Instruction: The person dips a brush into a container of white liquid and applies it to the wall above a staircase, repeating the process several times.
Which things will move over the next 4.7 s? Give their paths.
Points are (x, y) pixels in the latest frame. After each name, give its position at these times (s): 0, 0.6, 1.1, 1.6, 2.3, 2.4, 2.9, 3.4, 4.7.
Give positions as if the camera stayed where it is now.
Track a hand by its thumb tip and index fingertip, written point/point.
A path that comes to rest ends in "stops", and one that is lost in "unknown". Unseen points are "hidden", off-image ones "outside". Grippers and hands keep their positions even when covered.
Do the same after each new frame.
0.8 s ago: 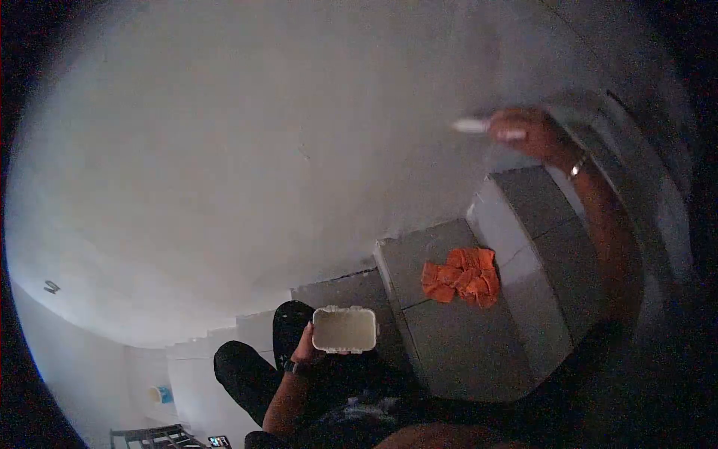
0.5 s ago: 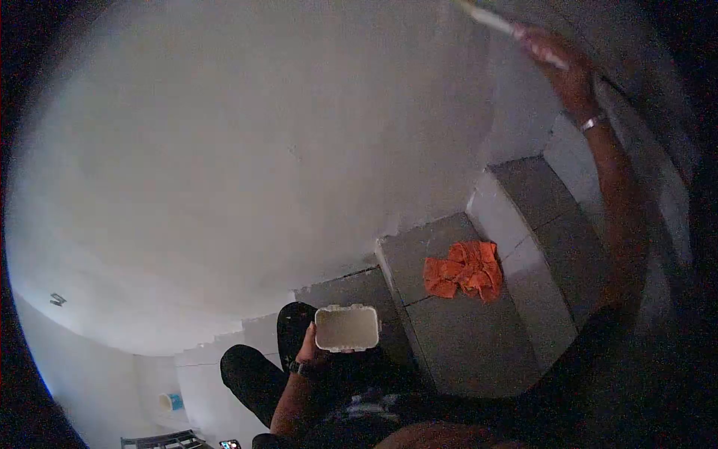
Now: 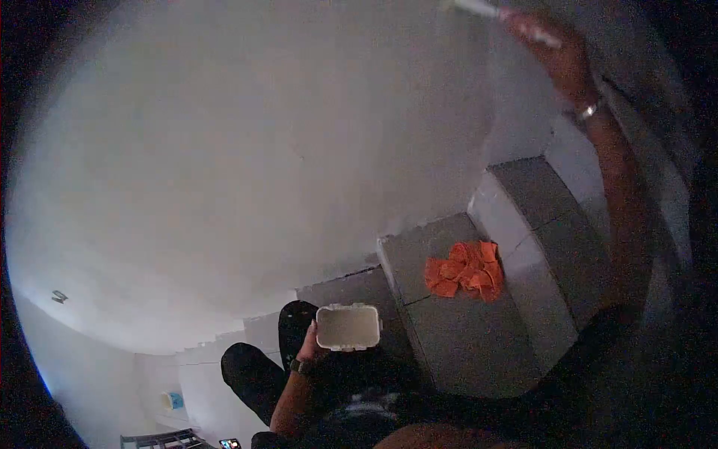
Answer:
white paintbrush: (499, 13) (483, 26) (478, 105) (477, 170) (360, 329) (353, 332) (341, 320) (360, 320) (506, 99)
white rectangular plastic container: (347, 327) (347, 327) (346, 327) (345, 327) (341, 321) (342, 323) (342, 324) (340, 323) (319, 332)
right hand: (525, 38)/(519, 25) (505, 41)/(500, 33) (499, 116)/(491, 106) (492, 179)/(489, 175) (381, 352)/(372, 343) (371, 347)/(362, 335) (357, 332)/(350, 328) (376, 329)/(377, 323) (528, 121)/(525, 111)

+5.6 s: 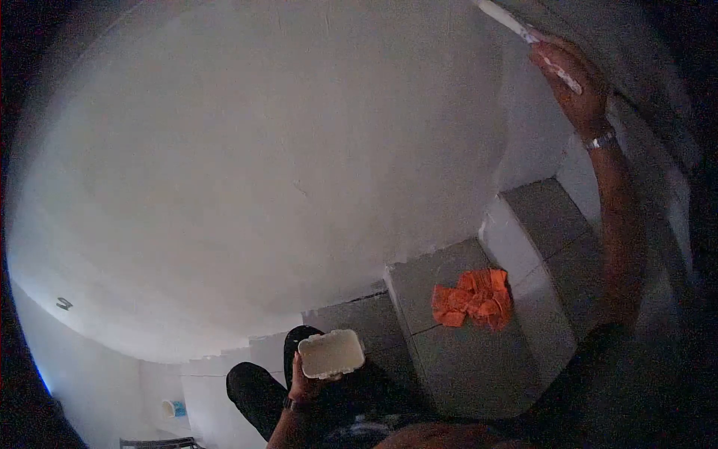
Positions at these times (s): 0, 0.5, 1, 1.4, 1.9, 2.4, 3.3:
white paintbrush: (526, 35) (497, 28) (494, 49) (489, 106) (430, 265) (336, 319) (320, 340)
white rectangular plastic container: (331, 355) (330, 356) (327, 357) (329, 357) (326, 358) (290, 359) (277, 367)
left hand: (296, 350)/(323, 341) (296, 351)/(321, 342) (291, 354)/(318, 344) (291, 353)/(318, 344) (293, 356)/(319, 346) (269, 364)/(280, 344) (262, 372)/(270, 355)
right hand: (546, 61)/(543, 48) (516, 56)/(513, 43) (523, 77)/(520, 68) (512, 128)/(505, 117) (445, 276)/(448, 269) (357, 323)/(351, 319) (330, 352)/(333, 340)

